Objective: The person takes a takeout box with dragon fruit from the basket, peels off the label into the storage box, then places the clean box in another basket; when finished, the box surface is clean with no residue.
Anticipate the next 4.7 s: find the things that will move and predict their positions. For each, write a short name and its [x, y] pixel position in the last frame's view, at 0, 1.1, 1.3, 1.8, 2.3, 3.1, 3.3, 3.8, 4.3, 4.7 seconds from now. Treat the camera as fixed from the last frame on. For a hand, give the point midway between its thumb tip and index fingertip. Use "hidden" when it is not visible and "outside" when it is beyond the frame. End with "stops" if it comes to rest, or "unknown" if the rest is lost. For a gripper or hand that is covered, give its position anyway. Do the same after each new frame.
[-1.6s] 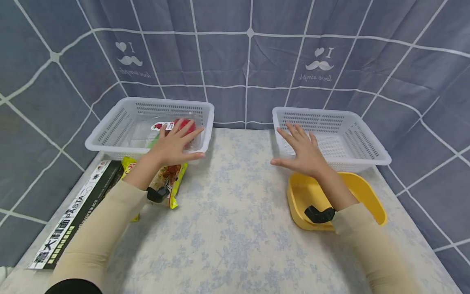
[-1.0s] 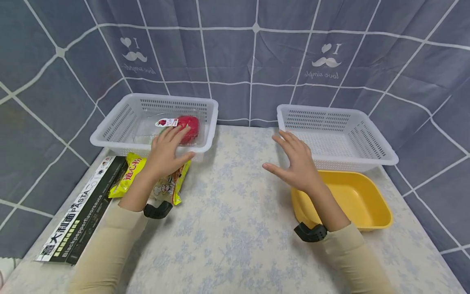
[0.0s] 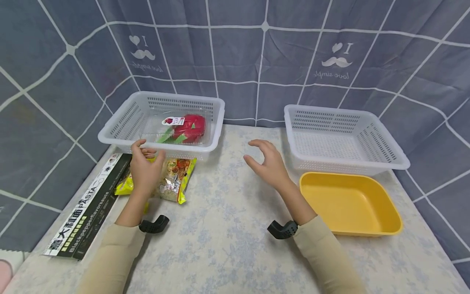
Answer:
white and red dragon fruit label sticker: [173, 121] [173, 121] [173, 121] [173, 121] [173, 121] [172, 120] [171, 120] [167, 118] stops
right hand: [244, 150] [217, 123] [211, 121] [207, 115] [202, 107] [189, 114] [191, 118] [189, 126] stops

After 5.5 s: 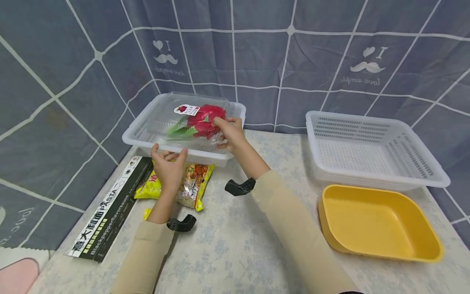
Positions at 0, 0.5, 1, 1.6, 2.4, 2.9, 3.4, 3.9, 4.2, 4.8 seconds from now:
clear plastic takeout box with dragon fruit: [189, 122] [196, 118] [209, 128] [226, 144] [250, 167] [257, 187] [255, 203] stops
white and red dragon fruit label sticker: [187, 109] [194, 106] [208, 119] [225, 135] [250, 159] [257, 180] [256, 197] stops
left hand: [168, 146] [169, 145] [167, 149] [170, 147] [171, 145] [171, 144] [171, 145] [171, 144] [173, 146] [196, 166]
right hand: [218, 121] [232, 122] [251, 134] [271, 151] [297, 177] [303, 196] [298, 211] [297, 212] [297, 213] [301, 212]

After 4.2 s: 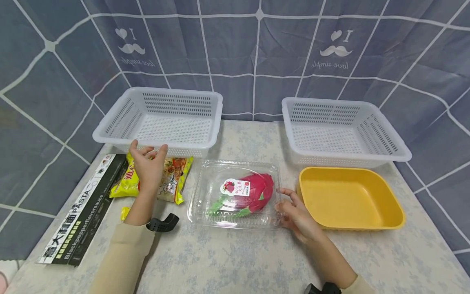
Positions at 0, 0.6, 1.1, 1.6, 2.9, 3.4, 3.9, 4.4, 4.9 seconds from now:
left hand: [147, 141] [172, 161] [192, 183] [193, 186] [193, 189] stops
right hand: [275, 199] [278, 198] [281, 190] [263, 185] [244, 186] [244, 184] [244, 183] [244, 184] [248, 185]

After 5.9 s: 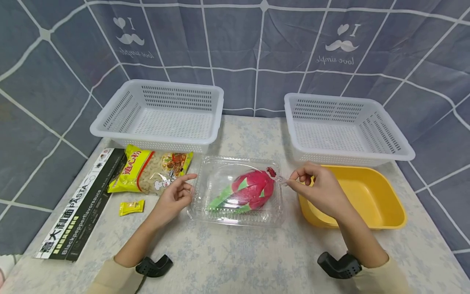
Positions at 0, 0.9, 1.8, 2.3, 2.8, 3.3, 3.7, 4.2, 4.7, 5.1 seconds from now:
white and red dragon fruit label sticker: [276, 176] [309, 190] [325, 198] [326, 193] stops
right hand: [288, 183] [320, 196] [336, 204] [340, 200] [340, 199] [340, 196] [342, 191] [342, 186] [343, 181] [343, 170]

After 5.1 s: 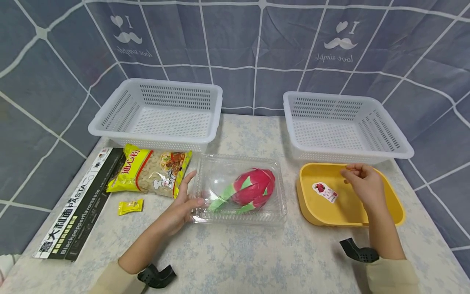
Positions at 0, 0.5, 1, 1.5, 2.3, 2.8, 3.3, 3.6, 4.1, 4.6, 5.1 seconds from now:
clear plastic takeout box with dragon fruit: [238, 189] [238, 189] [236, 188] [246, 179] [274, 139] [293, 128] [307, 122] [318, 120] [331, 120] [337, 118] [338, 120]
left hand: [196, 185] [196, 185] [195, 183] [203, 171] [222, 135] [242, 124] [259, 115] [272, 111] [287, 108] [302, 103] [314, 105]
right hand: [342, 169] [353, 156] [358, 151] stops

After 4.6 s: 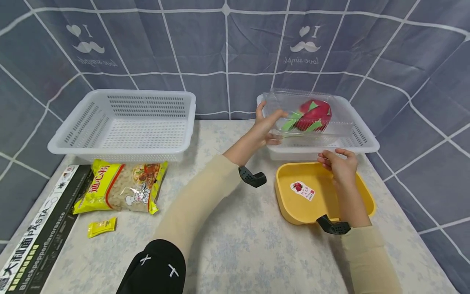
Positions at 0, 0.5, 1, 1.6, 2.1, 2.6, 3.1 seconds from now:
clear plastic takeout box with dragon fruit: [306, 118] [308, 121] [303, 124] [302, 128] [305, 131] stops
left hand: [273, 106] [285, 107] [289, 111] [285, 117] [283, 120] [283, 118] [280, 110]

